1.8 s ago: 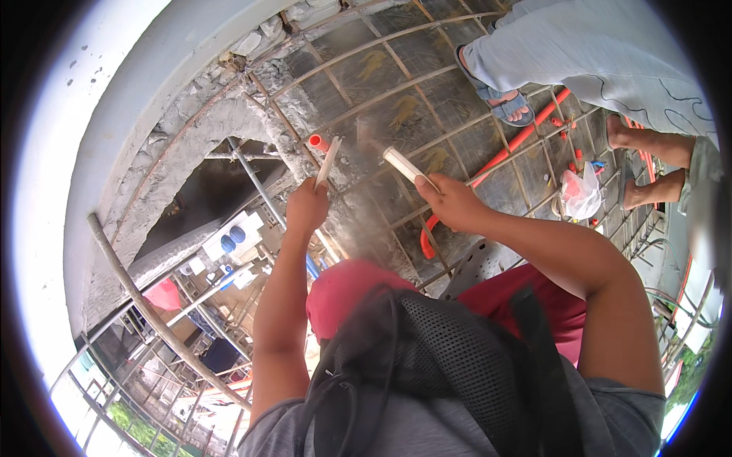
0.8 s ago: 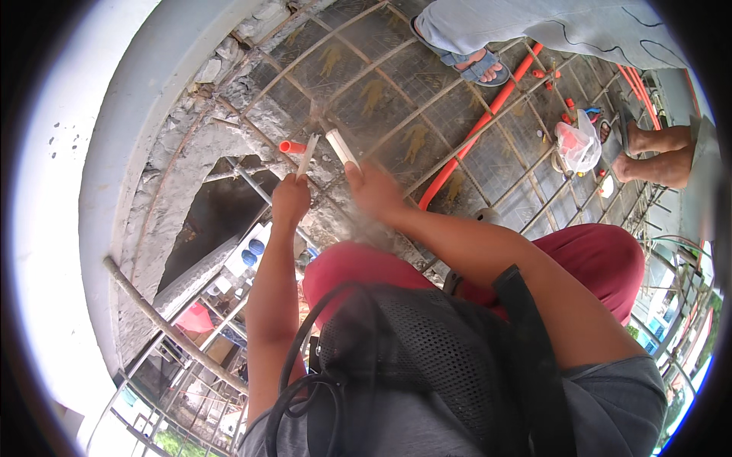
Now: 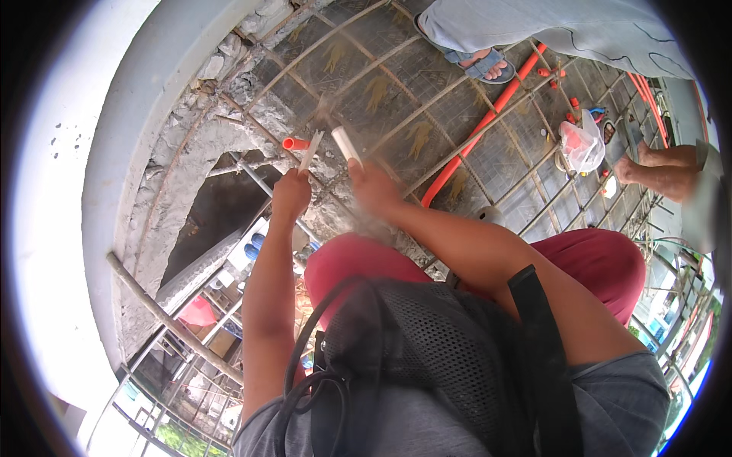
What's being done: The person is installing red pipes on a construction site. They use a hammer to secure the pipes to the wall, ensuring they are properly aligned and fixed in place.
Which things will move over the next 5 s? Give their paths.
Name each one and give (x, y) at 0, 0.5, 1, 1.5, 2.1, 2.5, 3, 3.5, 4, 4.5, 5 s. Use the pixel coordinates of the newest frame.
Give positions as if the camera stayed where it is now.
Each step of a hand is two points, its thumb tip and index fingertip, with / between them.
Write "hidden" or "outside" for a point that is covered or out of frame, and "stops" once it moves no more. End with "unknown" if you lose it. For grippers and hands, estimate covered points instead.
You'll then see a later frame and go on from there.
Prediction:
short white pipe: (310, 154) (309, 154) (310, 152) (310, 151) (313, 141) (332, 149) (311, 152) (309, 160) stops
white-handled hammer: (343, 142) (344, 140) (337, 128) (371, 125) (372, 134) (401, 121) (412, 126) (478, 103) (519, 112) (526, 135) (606, 133)
left hand: (304, 172)/(300, 179) (302, 169)/(297, 178) (302, 168)/(297, 178) (305, 165)/(298, 173) (303, 165)/(295, 173) (316, 172)/(314, 188) (306, 178)/(311, 190) (300, 188)/(309, 189) (292, 188)/(296, 200) (293, 181)/(291, 193) (299, 180)/(295, 186)
right hand: (354, 158)/(357, 172) (352, 152)/(358, 171) (349, 144)/(355, 163) (383, 142)/(384, 166) (379, 147)/(388, 162) (409, 138)/(424, 145) (419, 141)/(435, 144) (490, 124)/(507, 115) (519, 138)/(533, 137) (529, 155)/(541, 146) (581, 173)/(604, 189)

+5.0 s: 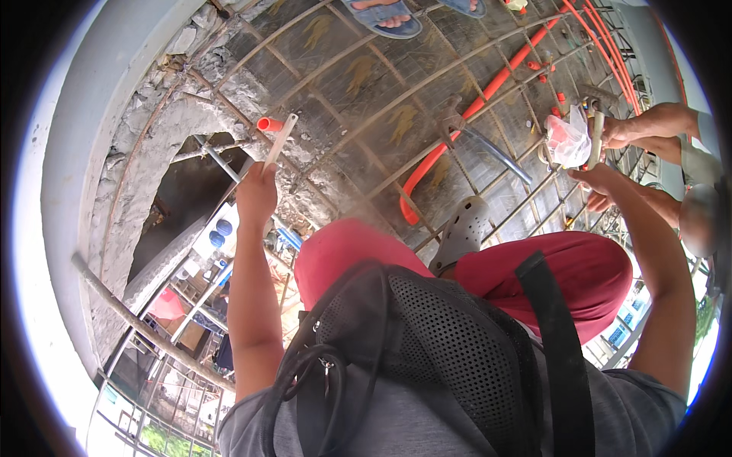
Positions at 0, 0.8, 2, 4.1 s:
short white pipe: (279, 143) (281, 141) (283, 136) (269, 192)
claw hammer with blue-grey metal handle: (489, 147) (470, 128) (326, 124) (358, 133)
left hand: (272, 165)/(267, 171) (274, 158)/(266, 169) (277, 155)/(268, 163) (265, 216)/(262, 211)
right hand: (569, 169)/(588, 185) (455, 138)/(469, 140) (330, 137)/(331, 159) (360, 131)/(373, 155)

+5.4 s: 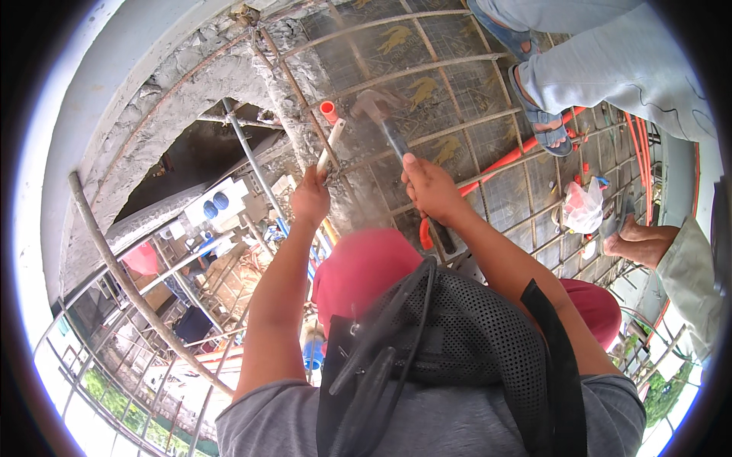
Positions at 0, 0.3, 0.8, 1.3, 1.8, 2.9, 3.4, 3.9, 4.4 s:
short white pipe: (329, 146) (329, 146) (323, 154) (327, 145) (326, 145) (303, 164) (302, 159) (321, 149) (326, 155)
claw hammer with blue-grey metal handle: (400, 149) (384, 163) (367, 167) (385, 168) (389, 164) (394, 150) (404, 155) (383, 148) (338, 159)
left hand: (322, 173)/(318, 174) (323, 173)/(318, 173) (321, 171)/(315, 169) (318, 169)/(312, 171) (317, 167)/(309, 170) (294, 185)/(292, 187) (295, 181)/(304, 190) (319, 168)/(327, 179) (325, 169)/(327, 176)
right hand: (407, 156)/(408, 180) (383, 166)/(389, 178) (372, 177)/(381, 185) (377, 173)/(381, 179) (396, 174)/(392, 200) (408, 149)/(391, 190) (421, 155)/(409, 196) (396, 156)/(415, 182) (339, 167)/(368, 166)

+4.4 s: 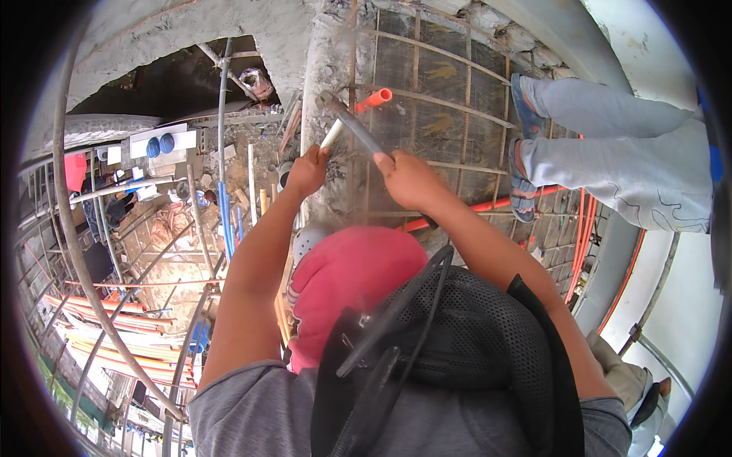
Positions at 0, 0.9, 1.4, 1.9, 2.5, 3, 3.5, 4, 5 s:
short white pipe: (331, 136) (328, 135) (296, 147) (309, 153) (312, 162) (327, 135) (333, 135) stops
claw hammer with blue-grey metal handle: (369, 143) (355, 136) (363, 136) (338, 129) (354, 141) (375, 99) (376, 120) (350, 96) (342, 94)
left hand: (325, 148)/(319, 156) (322, 150)/(314, 160) (294, 171)/(286, 170) (311, 177)/(300, 174) (315, 177)/(302, 174) (314, 148)/(327, 159) (318, 145)/(329, 165) stops
right hand: (373, 149)/(387, 162) (371, 153)/(380, 172) (383, 148)/(382, 178) (359, 142)/(370, 165) (367, 143)/(389, 164) (400, 110)/(415, 143) (397, 128)/(412, 157) (374, 117)/(392, 133) (359, 112)/(376, 126)

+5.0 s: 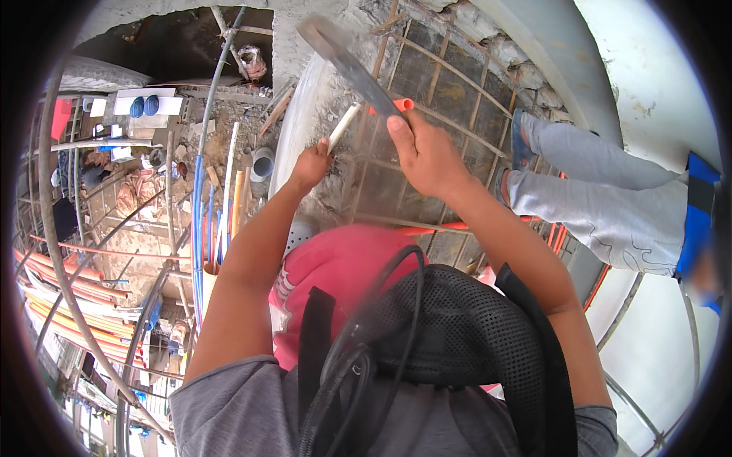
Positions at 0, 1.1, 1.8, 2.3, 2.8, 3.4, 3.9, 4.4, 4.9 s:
short white pipe: (341, 128) (340, 126) (332, 137) (334, 133) (339, 126) (337, 130) (342, 121) (320, 140) (335, 123)
claw hammer with blue-grey metal handle: (375, 95) (420, 137) (374, 119) (380, 128) (351, 131) (369, 109) (440, 200) (468, 239) (452, 222)
left hand: (325, 137)/(328, 160) (327, 130)/(327, 155) (321, 139)/(318, 157) (322, 136)/(318, 156) (321, 137)/(318, 153) (322, 137)/(315, 150) (327, 132)/(316, 155) (301, 164)/(293, 179) (321, 140)/(321, 157)
right hand: (391, 117)/(396, 132) (438, 147)/(431, 180) (408, 151)/(411, 168) (384, 139)/(394, 159) (371, 144)/(382, 166) (381, 130)/(389, 149) (458, 216)/(443, 235) (480, 253)/(465, 270) (467, 238)/(456, 249)

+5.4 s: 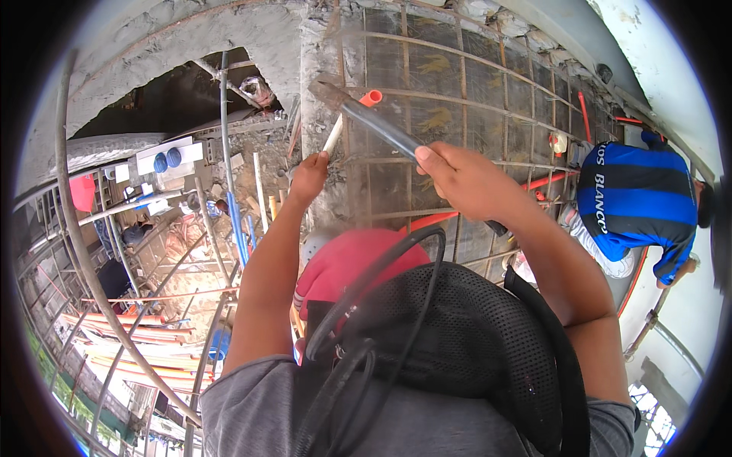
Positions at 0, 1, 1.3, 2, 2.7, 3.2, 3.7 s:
short white pipe: (333, 137) (333, 141) (325, 139) (355, 124) (377, 128) outside hidden
claw hammer with blue-grey metal handle: (395, 136) (356, 136) (422, 154) (471, 190) (469, 140) (572, 116) hidden
left hand: (324, 152)/(325, 167) (324, 152)/(326, 167) (307, 148)/(305, 173) (336, 136)/(319, 141) (362, 141)/(349, 134) outside unknown
right hand: (421, 150)/(428, 171) (368, 140)/(383, 166) (443, 168)/(438, 188) (482, 194)/(466, 217) (482, 151)/(456, 174) (577, 142)/(537, 140) unknown

